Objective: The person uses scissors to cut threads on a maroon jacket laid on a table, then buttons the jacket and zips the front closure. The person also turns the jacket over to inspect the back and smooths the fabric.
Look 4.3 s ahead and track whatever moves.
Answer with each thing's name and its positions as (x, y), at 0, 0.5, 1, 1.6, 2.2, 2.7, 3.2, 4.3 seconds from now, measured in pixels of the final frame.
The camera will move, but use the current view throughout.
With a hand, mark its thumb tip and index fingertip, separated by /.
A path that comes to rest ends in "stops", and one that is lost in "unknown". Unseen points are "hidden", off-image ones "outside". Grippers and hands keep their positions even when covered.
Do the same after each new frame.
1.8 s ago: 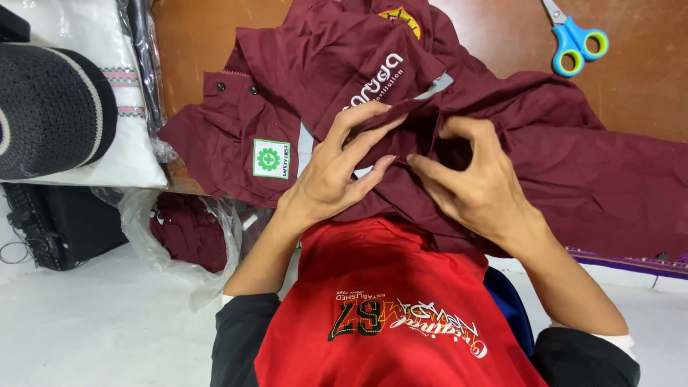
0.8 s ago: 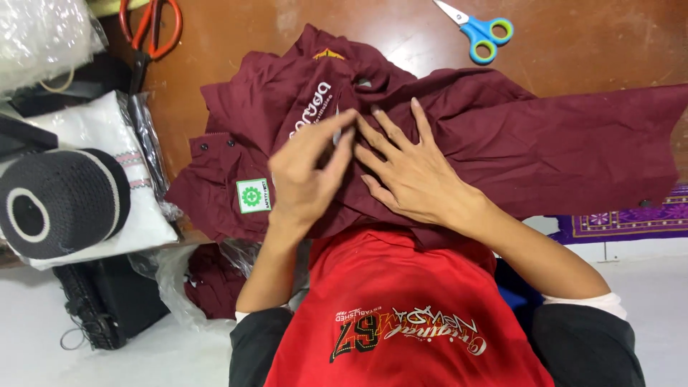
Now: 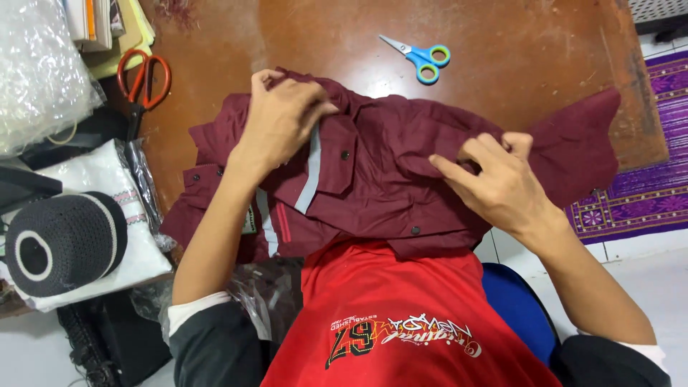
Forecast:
left hand: (335, 109)/(325, 103) (309, 113)/(293, 94) (280, 92)/(253, 97) (397, 186)/(405, 129) (401, 205)/(391, 194) (393, 173)/(382, 143) (390, 156)/(382, 143) (390, 154)/(385, 156)
right hand: (442, 163)/(435, 161) (508, 157)/(517, 128) (542, 144)/(555, 152) (483, 146)/(494, 118) (496, 141)/(490, 126) (405, 170)/(403, 156) (403, 163)/(400, 155) (405, 161)/(403, 155)

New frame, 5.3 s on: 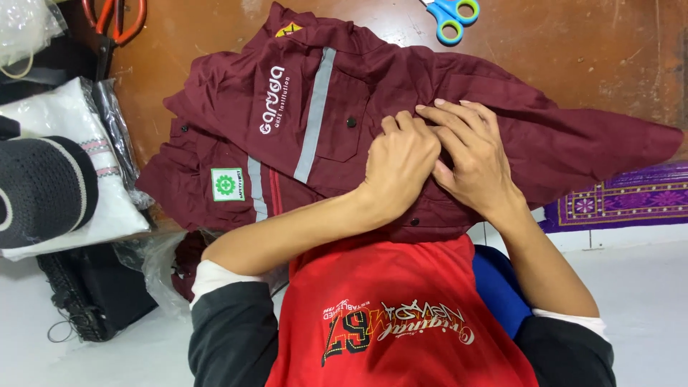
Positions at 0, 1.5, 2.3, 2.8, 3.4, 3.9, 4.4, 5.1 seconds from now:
maroon jacket: (382, 129) (386, 131) (385, 131) (374, 129) (365, 129) (366, 129) (364, 128) (376, 130)
left hand: (414, 135)/(409, 134) (403, 129)/(401, 130) (398, 130)/(403, 123) (402, 150)/(392, 121) (400, 150)/(388, 117) (400, 149)/(388, 116) (399, 148)/(387, 115) (400, 125)/(394, 139)
right hand: (420, 147)/(425, 132) (424, 138)/(422, 128) (425, 132)/(421, 125) (410, 124)/(415, 129) (410, 111)/(414, 111) (409, 119)/(404, 118) (420, 115)/(418, 116) (417, 122)/(411, 106)

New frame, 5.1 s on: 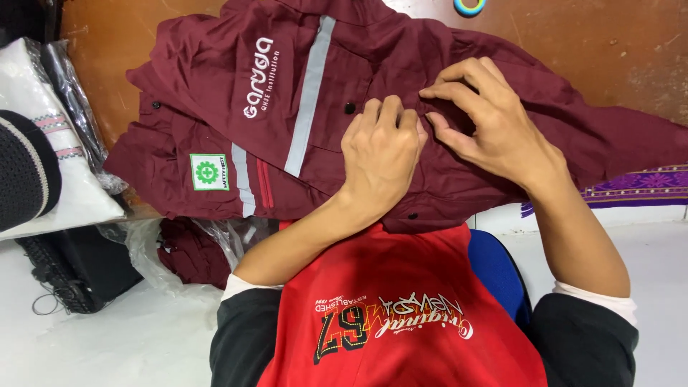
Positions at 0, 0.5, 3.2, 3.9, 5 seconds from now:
maroon jacket: (382, 118) (402, 116) (402, 114) (385, 115) (381, 110)
blue-handled scissors: (469, 4) (469, 4) (511, 1) (465, 109) (473, 100)
left hand: (409, 113)/(402, 129) (422, 117)/(411, 125) (398, 130)/(408, 119) (391, 125)/(398, 116) (402, 120)/(403, 115)
right hand: (430, 112)/(424, 93) (436, 110)/(434, 97) (523, 15)/(556, 7) (492, 132)/(519, 100) (509, 121)/(532, 90)

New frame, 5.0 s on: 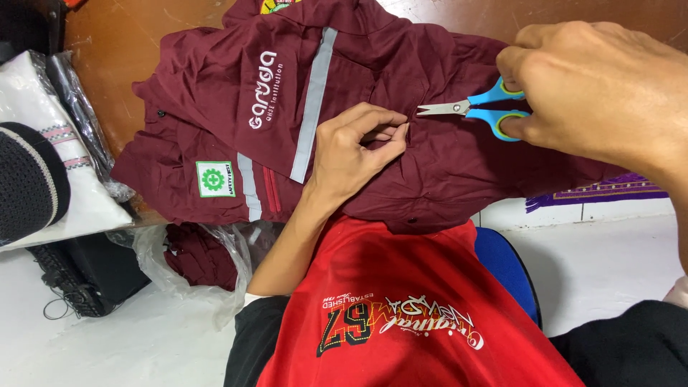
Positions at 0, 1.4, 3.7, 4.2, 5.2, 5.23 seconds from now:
maroon jacket: (382, 120) (384, 120) (382, 129) (383, 123) (454, 117) (440, 102)
blue-handled scissors: (473, 108) (435, 125) outside outside stops
left hand: (403, 128)/(404, 124) (396, 123)/(399, 125) (302, 55)/outside (245, 11)/(240, 17) (263, 50)/outside (280, 74)/(234, 4)
right hand: (509, 127)/(532, 97) (492, 112)/(484, 125) outside (457, 190)/(493, 83) (607, 36)/(620, 28) (606, 41)/(631, 34)

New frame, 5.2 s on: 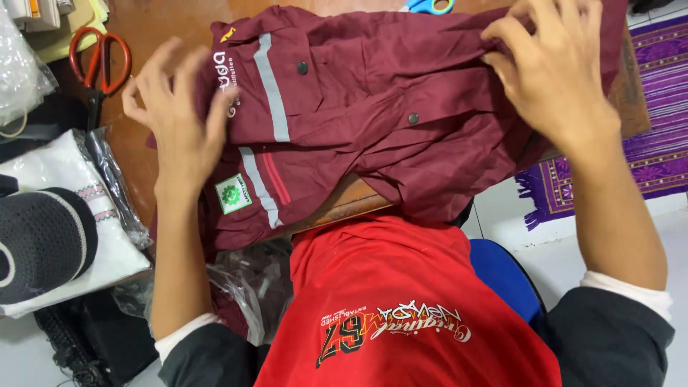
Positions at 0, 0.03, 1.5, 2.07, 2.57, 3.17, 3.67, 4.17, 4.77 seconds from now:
maroon jacket: (376, 113) (376, 112) (364, 119) (323, 170) (354, 98) (357, 108) (314, 129) (310, 123) (317, 118)
left hand: (241, 93)/(213, 59) (253, 106)/(220, 66) (240, 148)/(200, 121) (184, 141)/(189, 64) unknown
right hand: (487, 51)/(491, 44) (486, 54)/(496, 45) (435, 138)/(442, 29) (430, 188)/(415, 161) (429, 123)/(439, 104) (454, 17)/(448, 8) (372, 91)/(437, 72) (365, 204)/(375, 209) (379, 224)/(392, 174)

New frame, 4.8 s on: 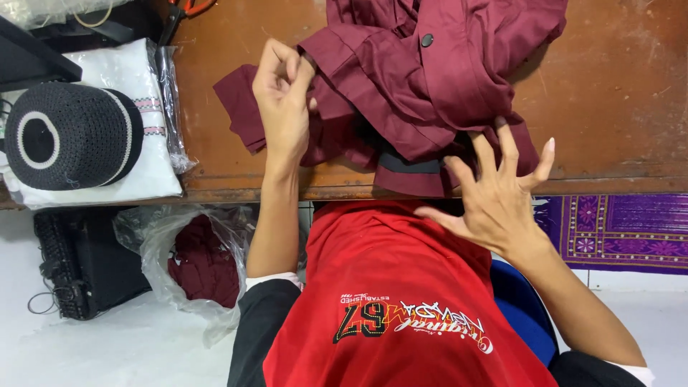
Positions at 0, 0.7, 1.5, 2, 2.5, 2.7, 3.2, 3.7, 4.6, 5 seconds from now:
maroon jacket: (419, 75) (432, 55) (427, 73) (425, 70) (425, 69) (427, 72) (428, 73) (419, 78) (441, 103) (431, 101)
left hand: (308, 63)/(292, 82) (331, 77)/(316, 93) (298, 76)/(311, 71) (327, 344)/(402, 336) outside/(396, 375) (287, 276)/(330, 277) (262, 370)/(360, 364) (266, 326)/(315, 321) (394, 136)/(412, 127) (350, 110)/(370, 94)
right hand: (425, 207)/(452, 161) (583, 82)/(621, 109) (433, 230)/(437, 210) (488, 122)/(500, 149) (541, 79)/(521, 106) (550, 75)/(523, 103) (554, 73)/(521, 104) (505, 104)/(510, 107) (549, 101)/(547, 115) (483, 160)/(518, 115)

